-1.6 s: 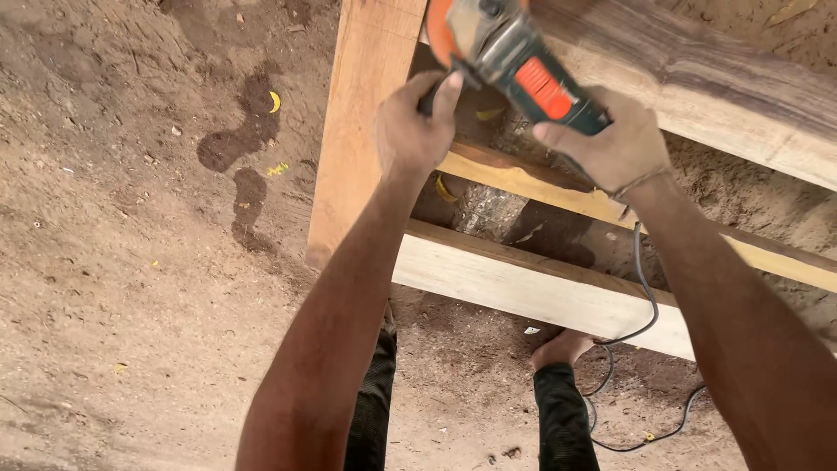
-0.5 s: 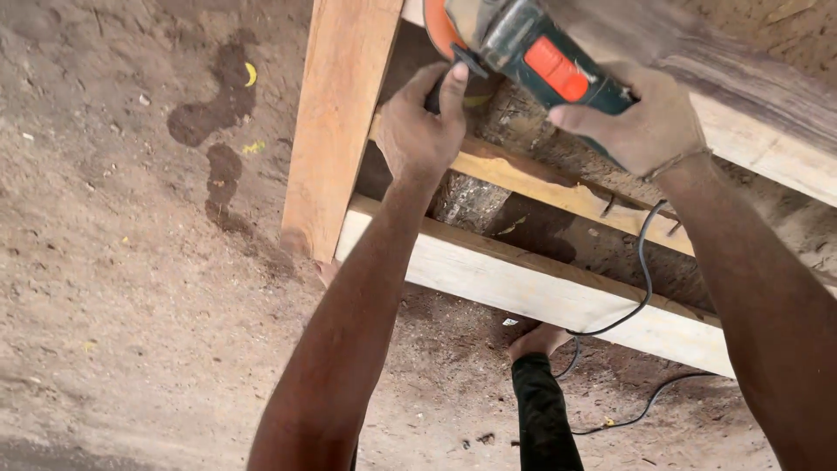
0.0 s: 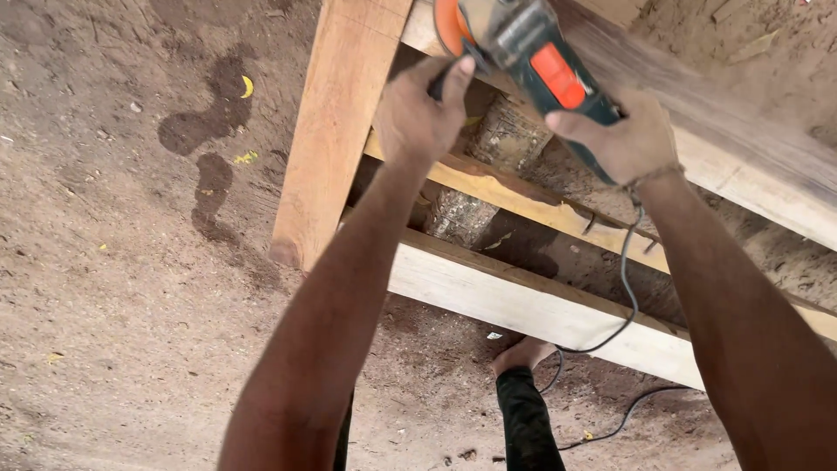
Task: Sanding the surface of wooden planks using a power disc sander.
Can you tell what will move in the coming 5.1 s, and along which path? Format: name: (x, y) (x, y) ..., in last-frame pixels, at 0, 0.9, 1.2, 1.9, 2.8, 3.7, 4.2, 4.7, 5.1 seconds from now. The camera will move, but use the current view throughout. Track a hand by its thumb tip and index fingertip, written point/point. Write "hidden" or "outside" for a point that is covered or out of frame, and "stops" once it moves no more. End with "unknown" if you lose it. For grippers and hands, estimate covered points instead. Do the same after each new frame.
left hand: (466, 60)/(452, 64) (563, 121)/(548, 122) (582, 136)/(562, 139) (442, 158)/(427, 160) (394, 141)/(382, 136) (645, 218)/(625, 216) (604, 150)/(574, 151) (503, 119)/(480, 121) (449, 146)/(435, 149)
right hand: (550, 127)/(573, 114) (623, 189)/(638, 177) (619, 201)/(622, 197) (507, 213)/(528, 186) (462, 201)/(481, 176) (667, 287)/(671, 282) (599, 222)/(588, 214) (540, 196)/(538, 185) (529, 191)/(541, 179)

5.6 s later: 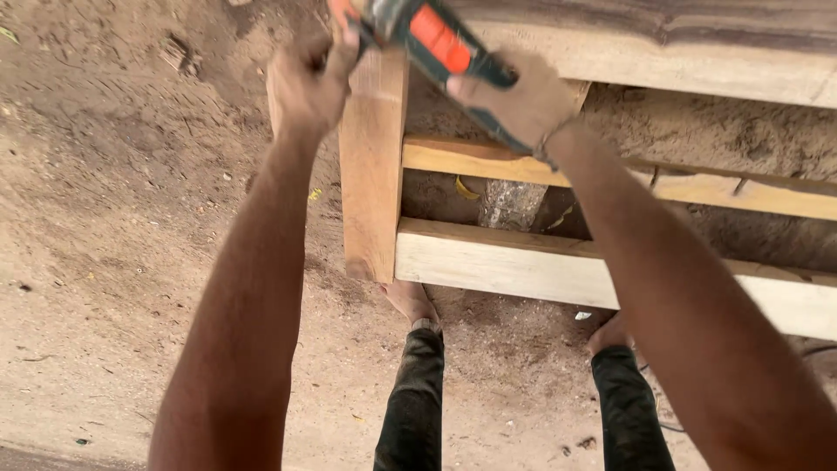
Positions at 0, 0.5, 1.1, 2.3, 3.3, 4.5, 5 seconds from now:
left hand: (350, 33)/(343, 75) (328, 27)/(324, 69) (318, 177)/(324, 202) (313, 93)/(318, 118) (308, 164)/(316, 182) (330, 142)/(329, 169) (348, 153)/(348, 171)
right hand: (451, 93)/(472, 81) (429, 91)/(446, 74) (401, 200)/(418, 182) (401, 130)/(424, 104) (387, 197)/(400, 161) (425, 178)/(447, 151) (435, 184)/(453, 160)

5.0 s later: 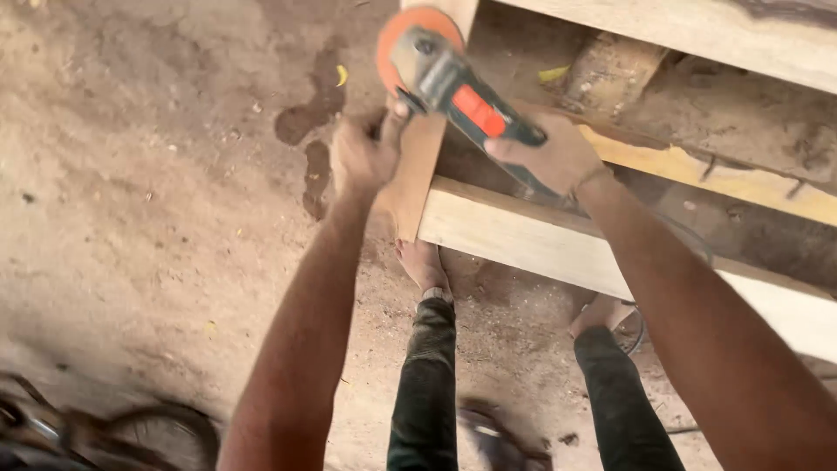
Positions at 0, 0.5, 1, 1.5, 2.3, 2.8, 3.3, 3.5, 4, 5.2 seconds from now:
left hand: (402, 108)/(395, 129) (386, 144)/(375, 164) (331, 171)/(329, 205) (333, 194)/(339, 196) (355, 286)/(360, 285) (370, 217)/(367, 235) (353, 282)/(356, 281) (353, 303)/(357, 299) (413, 333)/(417, 324) (429, 305)/(430, 304)
right hand: (488, 150)/(504, 132) (471, 184)/(490, 149) (418, 207)/(440, 182) (415, 226)/(435, 184) (422, 320)/(445, 269) (451, 256)/(480, 231) (429, 313)/(453, 294) (426, 333)/(451, 309) (500, 363)/(520, 333) (513, 328)/(538, 306)

